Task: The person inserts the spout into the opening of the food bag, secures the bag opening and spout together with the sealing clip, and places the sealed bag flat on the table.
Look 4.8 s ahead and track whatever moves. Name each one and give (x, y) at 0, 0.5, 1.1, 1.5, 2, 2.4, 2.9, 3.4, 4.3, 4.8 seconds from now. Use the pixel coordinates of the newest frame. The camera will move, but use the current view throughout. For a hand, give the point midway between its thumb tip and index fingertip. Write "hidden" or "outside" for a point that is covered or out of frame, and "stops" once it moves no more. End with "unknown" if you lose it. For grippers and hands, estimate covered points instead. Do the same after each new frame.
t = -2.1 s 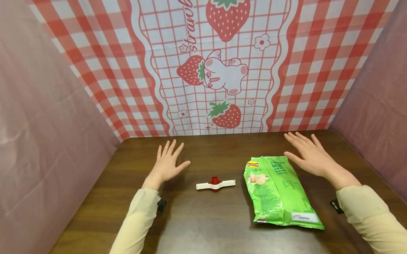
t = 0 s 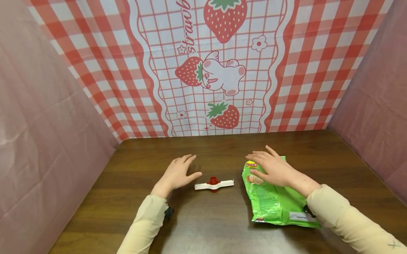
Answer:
white sealing clip: (214, 186) (214, 186) (214, 186) (214, 186) (214, 186) (217, 185) (218, 185) (219, 179) (220, 169) (221, 168)
red spout: (214, 181) (214, 181) (214, 181) (214, 181) (214, 181) (214, 180) (215, 180) (215, 175) (216, 167) (217, 165)
left hand: (202, 163) (207, 169) (213, 173) (216, 176) (218, 181) (218, 184) (220, 183) (220, 177) (221, 167) (224, 166)
right hand: (251, 164) (248, 168) (239, 167) (233, 169) (233, 177) (233, 179) (236, 181) (237, 177) (236, 167) (238, 164)

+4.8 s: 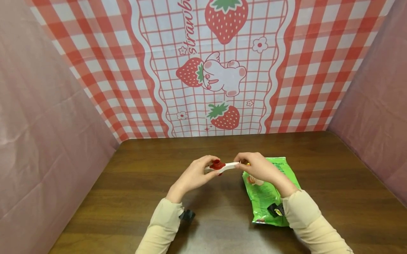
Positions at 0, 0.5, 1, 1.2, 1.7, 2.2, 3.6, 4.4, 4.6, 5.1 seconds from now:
red spout: (218, 166) (216, 164) (217, 163) (217, 162) (216, 161) stops
left hand: (224, 166) (223, 163) (224, 164) (224, 163) (223, 160) (223, 158) (221, 155) (219, 156) stops

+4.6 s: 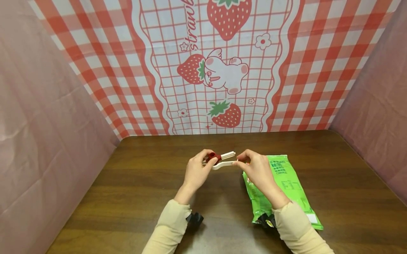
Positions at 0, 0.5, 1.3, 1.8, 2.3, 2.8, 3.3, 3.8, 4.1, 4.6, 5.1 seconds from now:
white sealing clip: (221, 161) (220, 163) (220, 163) (217, 167) (217, 170) (215, 176) (215, 178) (214, 183) (214, 184) (213, 186) (213, 187)
red spout: (214, 157) (215, 159) (213, 161) (212, 164) (212, 166) (214, 169) (213, 171) (215, 174) (216, 176) stops
left hand: (220, 155) (220, 157) (219, 158) (217, 160) (215, 162) (217, 163) (217, 163) (220, 168) (220, 169) stops
right hand: (238, 160) (239, 160) (236, 163) (233, 167) (232, 170) (231, 172) (230, 176) (231, 182) (231, 184) (231, 191) (231, 194)

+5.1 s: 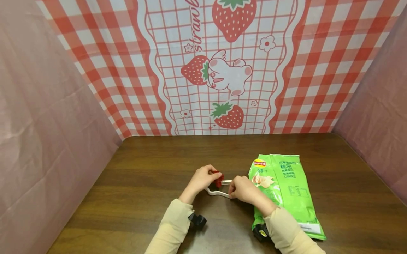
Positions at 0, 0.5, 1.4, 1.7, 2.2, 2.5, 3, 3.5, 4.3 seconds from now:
red spout: (219, 179) (219, 180) (219, 179) (220, 179) (220, 178) (220, 175) (222, 172) (226, 170) (230, 170)
left hand: (223, 174) (223, 174) (224, 173) (225, 174) (225, 172) (226, 171) (227, 167) (230, 166) (234, 164)
right hand: (233, 195) (233, 188) (244, 169) (250, 169) (262, 168) (265, 165) (268, 162) (268, 159) (267, 158)

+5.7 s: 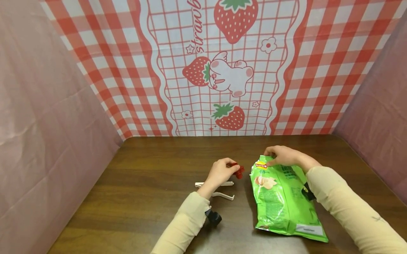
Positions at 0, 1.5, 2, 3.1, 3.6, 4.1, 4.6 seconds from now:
red spout: (238, 171) (242, 162) (244, 160) stops
green potato chip bag: (284, 197) (277, 195) stops
left hand: (242, 165) (244, 156) (246, 155) (250, 157) stops
right hand: (267, 161) (261, 155) (260, 154) (260, 152) (260, 151) (259, 151) (253, 156)

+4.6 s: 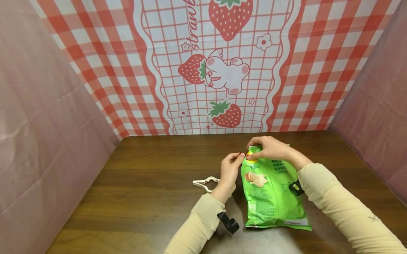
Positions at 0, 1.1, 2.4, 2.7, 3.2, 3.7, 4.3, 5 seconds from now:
left hand: (247, 153) (244, 156) (245, 156) (245, 156) (245, 157) (239, 162) (225, 172) (216, 177)

